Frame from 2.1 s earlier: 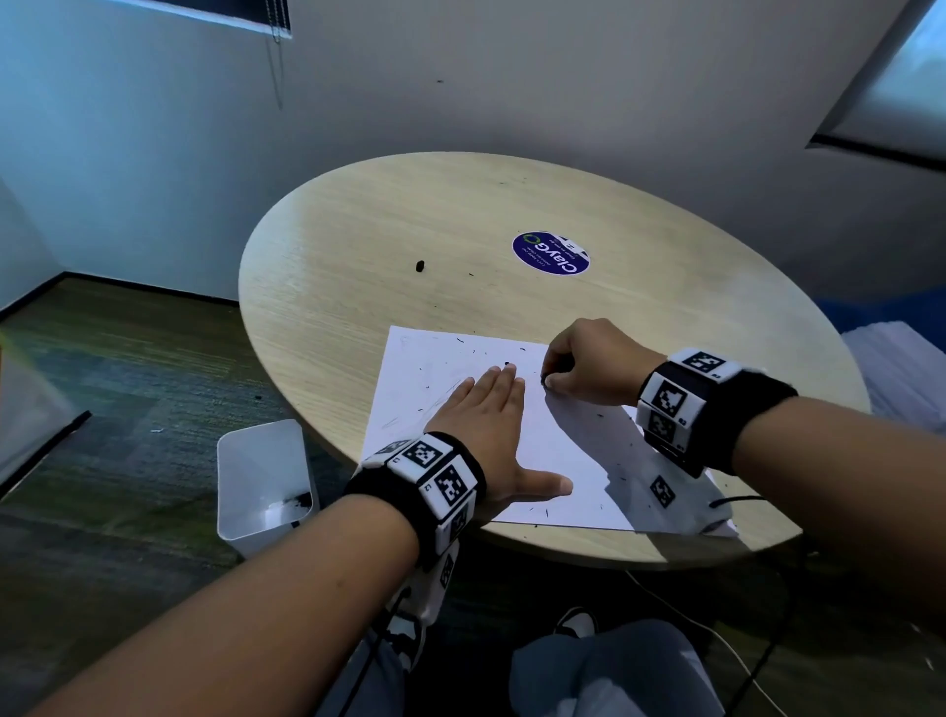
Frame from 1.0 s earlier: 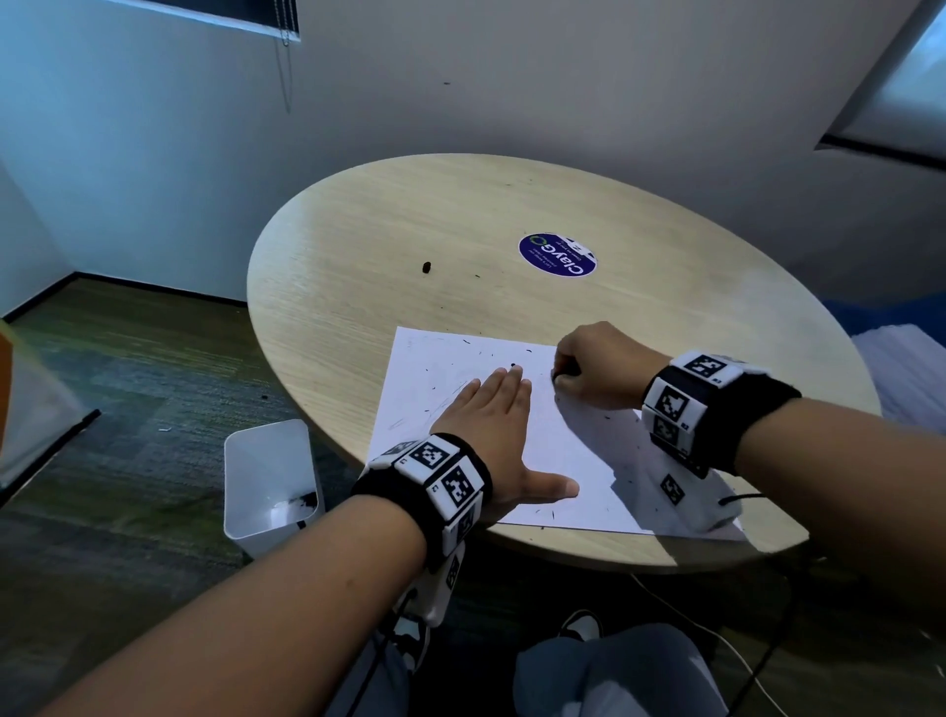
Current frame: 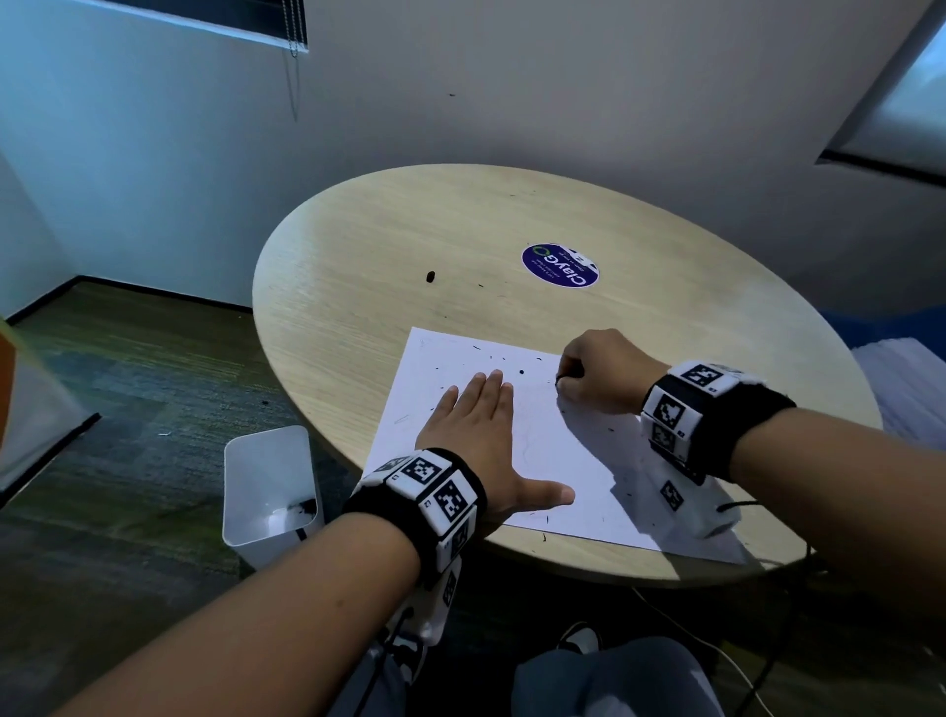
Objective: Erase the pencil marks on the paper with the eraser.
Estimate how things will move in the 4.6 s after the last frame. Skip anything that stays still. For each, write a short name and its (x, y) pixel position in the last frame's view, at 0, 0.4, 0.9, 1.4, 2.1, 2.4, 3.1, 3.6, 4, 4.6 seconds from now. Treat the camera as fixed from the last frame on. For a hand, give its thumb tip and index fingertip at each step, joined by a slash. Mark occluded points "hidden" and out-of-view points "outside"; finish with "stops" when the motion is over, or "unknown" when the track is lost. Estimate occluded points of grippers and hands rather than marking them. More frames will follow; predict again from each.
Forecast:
small black eraser: (565, 378) (561, 377) (536, 392) (550, 381) (553, 390) (554, 416) (551, 436) (565, 412) (556, 416) (542, 439)
right hand: (569, 380)/(565, 387) (567, 379)/(564, 389) (546, 387)/(540, 395) (553, 383)/(548, 391) (553, 396)/(547, 404) (558, 420)/(552, 428) (559, 434)/(553, 442) (568, 416)/(561, 425) (559, 419)/(552, 429) (544, 443)/(537, 451)

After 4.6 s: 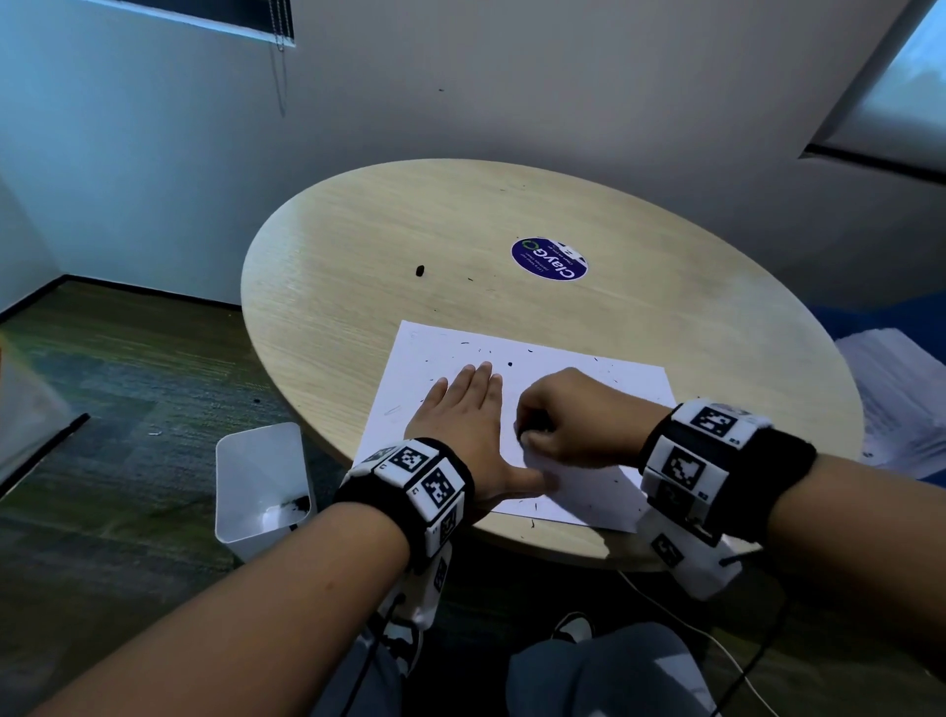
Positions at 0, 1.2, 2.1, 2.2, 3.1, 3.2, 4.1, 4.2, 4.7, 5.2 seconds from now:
small black eraser: (531, 429) (555, 413) (519, 457) (517, 460) (499, 460) (466, 480) (487, 460) (458, 476) (486, 456) (454, 472)
left hand: (548, 471)/(497, 362) (558, 474)/(495, 365) (463, 479)/(454, 397) stops
right hand: (533, 433)/(525, 440) (555, 418)/(549, 426) (517, 463)/(506, 458) (518, 466)/(502, 464) (490, 468)/(475, 461) (472, 486)/(456, 478) (478, 470)/(462, 463) (463, 481)/(447, 476) (485, 458)/(470, 454) (462, 474)/(446, 471)

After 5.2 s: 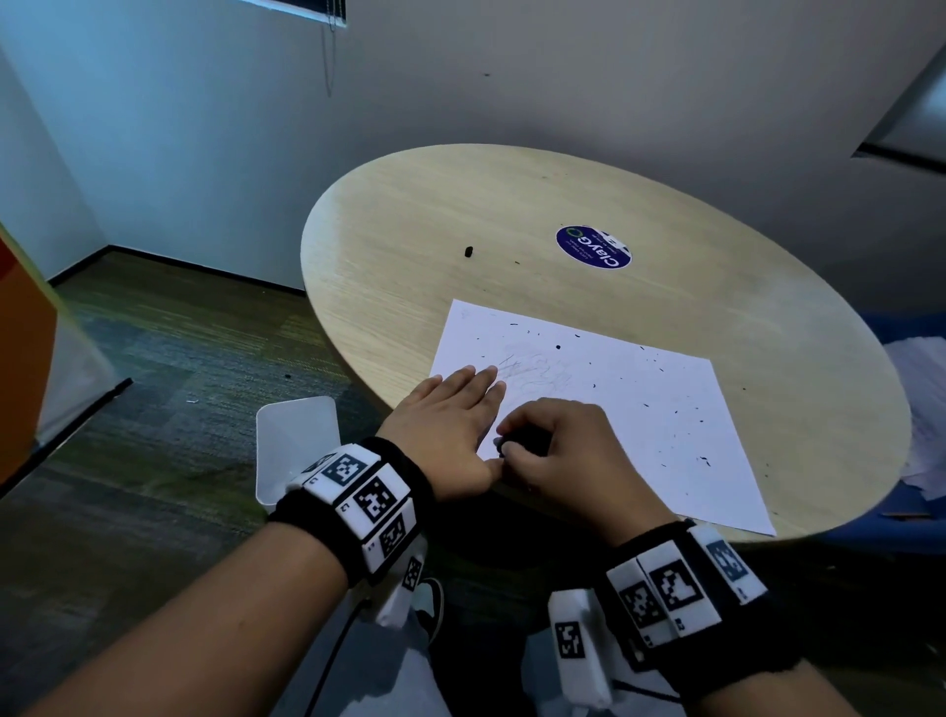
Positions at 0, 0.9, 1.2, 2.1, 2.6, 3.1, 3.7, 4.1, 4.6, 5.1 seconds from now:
small black eraser: (510, 442) (534, 433) (566, 429) (542, 452) (576, 436) (546, 454) (535, 453) (538, 447) (558, 424) (533, 443)
white paper sheet with pencil marks: (582, 412) (583, 403) (581, 385) (583, 386) (581, 385) (581, 386) (571, 377) stops
left hand: (510, 448)/(508, 368) (508, 443)/(506, 366) (523, 445)/(518, 373) (531, 457)/(521, 378) stops
right hand: (517, 445)/(502, 441) (543, 435)/(528, 429) (574, 433)/(561, 423) (550, 453)/(537, 448) (575, 436)/(564, 432) (553, 459)/(540, 454) (548, 455)/(534, 452) (552, 442)/(539, 437) (555, 427)/(544, 424) (542, 438)/(530, 437)

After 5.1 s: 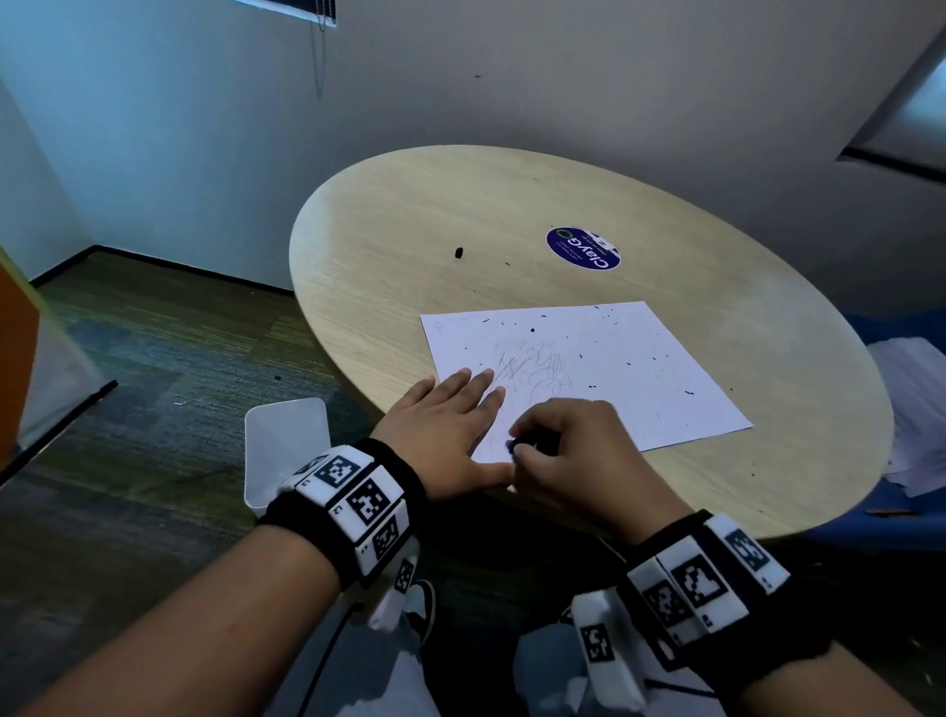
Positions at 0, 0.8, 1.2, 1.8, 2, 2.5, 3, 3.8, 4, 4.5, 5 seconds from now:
small black eraser: (522, 444) (529, 453) (544, 441) (539, 443) (509, 460) (533, 439) (504, 457) (529, 428) (497, 446) (537, 427) (545, 438)
right hand: (531, 439)/(519, 438) (541, 449)/(528, 447) (545, 444)/(533, 441) (533, 448)/(521, 446) (519, 456)/(510, 453) (534, 443)/(521, 437) (515, 456)/(502, 451) (529, 429)/(516, 425) (508, 444)/(494, 444) (537, 428)/(524, 425) (550, 440)/(535, 439)

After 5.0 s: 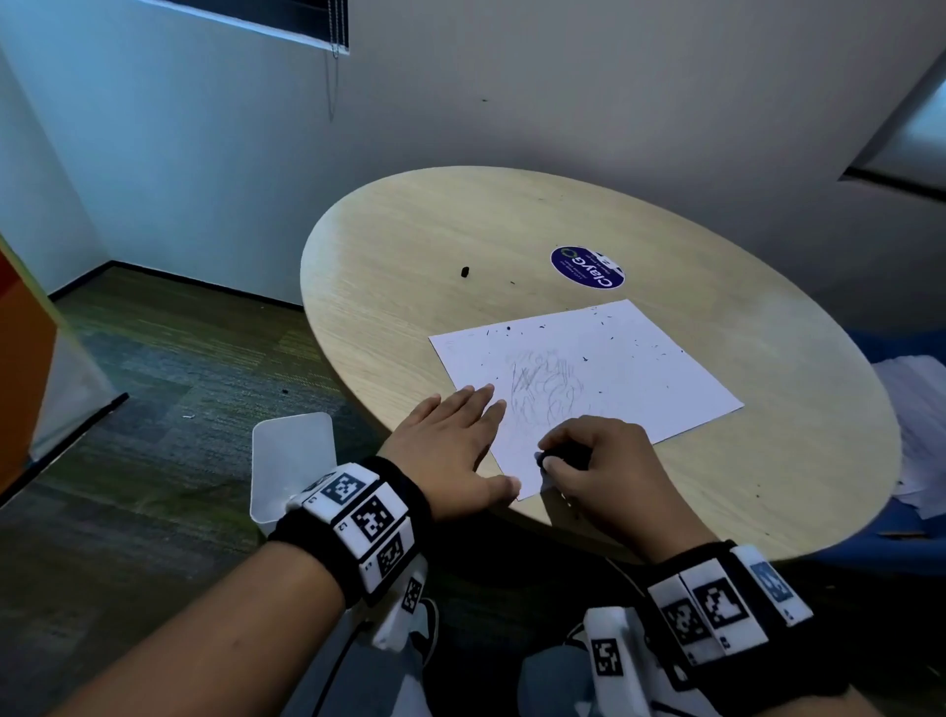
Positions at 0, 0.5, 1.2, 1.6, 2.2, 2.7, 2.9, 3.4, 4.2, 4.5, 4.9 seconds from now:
small black eraser: (548, 457) (553, 439) (531, 438) (525, 437) (520, 432) (504, 455) (512, 436) (503, 444) (524, 445) (555, 428) (564, 468)
white paper sheet with pencil marks: (573, 387) (576, 394) (576, 395) (574, 396) (575, 396) (574, 397) (573, 397) (574, 396) (574, 395) (574, 397) (586, 422)
left hand: (521, 470)/(506, 384) (532, 484)/(498, 380) (527, 481)/(498, 379) (528, 480)/(498, 379) (529, 482)/(500, 379) (523, 479)/(493, 375) (528, 483)/(493, 376) (528, 482)/(493, 374) (528, 482)/(491, 374) (531, 486)/(493, 377) (532, 496)/(500, 393)
right hand: (554, 460)/(538, 458) (551, 445)/(540, 445) (527, 448)/(517, 454) (525, 446)/(517, 453) (519, 437)/(510, 443) (515, 459)/(504, 464) (512, 437)/(504, 442) (511, 443)/(501, 449) (534, 447)/(523, 456) (562, 429)/(551, 438) (577, 470)/(559, 477)

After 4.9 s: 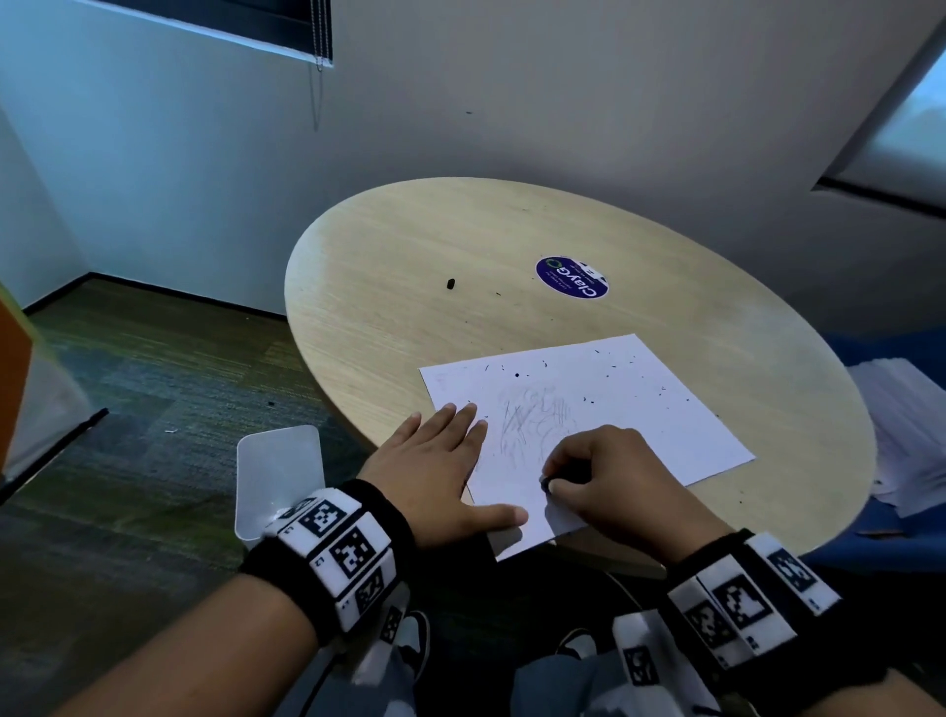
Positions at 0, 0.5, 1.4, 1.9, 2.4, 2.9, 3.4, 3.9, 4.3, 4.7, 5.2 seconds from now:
small black eraser: (551, 480) (602, 479) (526, 480) (525, 471) (567, 453) (550, 468) (541, 475) (545, 454) (540, 453) (561, 466) (542, 445)
white paper sheet with pencil marks: (572, 433) (587, 436) stops
left hand: (520, 509)/(487, 405) (538, 505)/(510, 406) (535, 506)/(512, 402) (538, 506)/(513, 402) (544, 510)/(512, 404) (538, 507)/(511, 403) (539, 507)/(513, 403) (533, 506)/(516, 403) (530, 505)/(515, 402) (534, 491)/(502, 393) (532, 496)/(500, 396)
right hand: (564, 482)/(547, 489) (602, 483)/(588, 482) (534, 486)/(519, 487) (541, 469)/(528, 471) (569, 453)/(557, 455) (552, 478)/(537, 480) (548, 478)/(532, 480) (540, 458)/(528, 462) (536, 464)/(523, 468) (569, 472)/(554, 472) (545, 445)/(530, 449)

